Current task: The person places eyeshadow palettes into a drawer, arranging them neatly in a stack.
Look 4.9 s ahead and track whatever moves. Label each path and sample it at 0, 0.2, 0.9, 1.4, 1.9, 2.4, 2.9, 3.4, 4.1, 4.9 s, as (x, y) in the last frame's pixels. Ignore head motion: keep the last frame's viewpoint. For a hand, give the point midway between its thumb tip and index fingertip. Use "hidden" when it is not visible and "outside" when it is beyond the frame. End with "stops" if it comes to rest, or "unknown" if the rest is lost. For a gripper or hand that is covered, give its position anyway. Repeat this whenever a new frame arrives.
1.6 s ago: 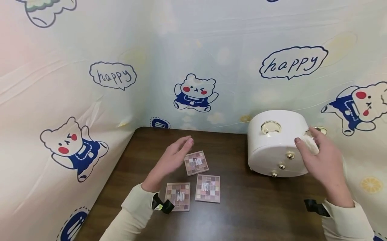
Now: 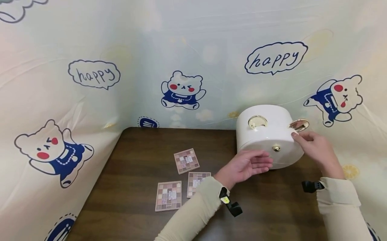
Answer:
white drawer with gold knob: (274, 145) (274, 145) (275, 145) (274, 145) (274, 147) (275, 150) (276, 153) (276, 158) stops
left hand: (263, 154) (267, 154) (273, 148) (273, 148) (274, 152) (274, 157) (275, 164) (277, 171) (278, 181) (278, 179)

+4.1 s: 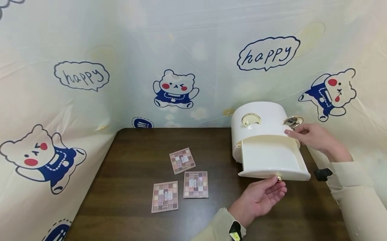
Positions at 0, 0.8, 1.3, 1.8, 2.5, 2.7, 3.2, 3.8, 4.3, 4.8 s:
left hand: (273, 179) (273, 177) (260, 190) (232, 193) (204, 181) (197, 182) (186, 185) (185, 189) (185, 188) (186, 186)

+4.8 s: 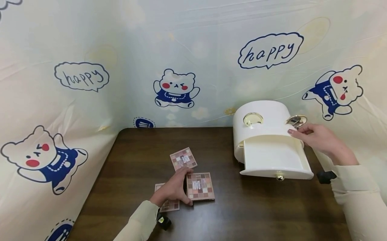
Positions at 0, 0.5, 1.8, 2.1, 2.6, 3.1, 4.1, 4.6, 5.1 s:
pink eyeshadow palette: (200, 187) (204, 174) (255, 152) (268, 152) (276, 153) (279, 152) (274, 155) stops
left hand: (188, 186) (190, 176) (235, 152) (247, 152) (258, 154) (265, 156) (270, 156) (247, 146) (207, 141)

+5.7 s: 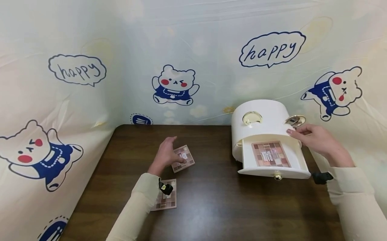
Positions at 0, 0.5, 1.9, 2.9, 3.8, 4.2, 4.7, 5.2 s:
pink eyeshadow palette: (182, 159) (182, 158) (213, 145) (266, 145) (280, 151) (280, 150) (274, 153) (274, 154)
left hand: (175, 149) (170, 161) (196, 147) (246, 147) (266, 152) (269, 153) (267, 152) (219, 156)

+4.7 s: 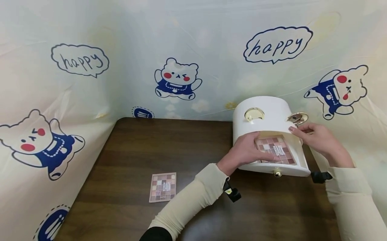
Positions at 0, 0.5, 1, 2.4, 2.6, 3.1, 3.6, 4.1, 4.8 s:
pink eyeshadow palette: (163, 187) (163, 187) (163, 187) (165, 183) (167, 177) (182, 165) (200, 153) (223, 146) (258, 147)
left hand: (268, 148) (220, 150) (173, 169) (153, 184) (154, 178) (167, 166) (184, 154) (206, 147) (240, 147)

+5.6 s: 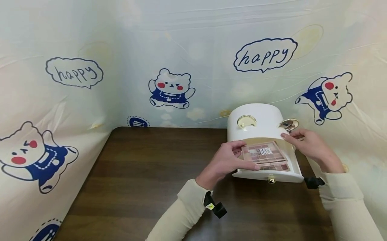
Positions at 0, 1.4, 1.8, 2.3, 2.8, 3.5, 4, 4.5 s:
left hand: (248, 154) (260, 156) (256, 153) (253, 155) (267, 179) (268, 188) (267, 180) (269, 173)

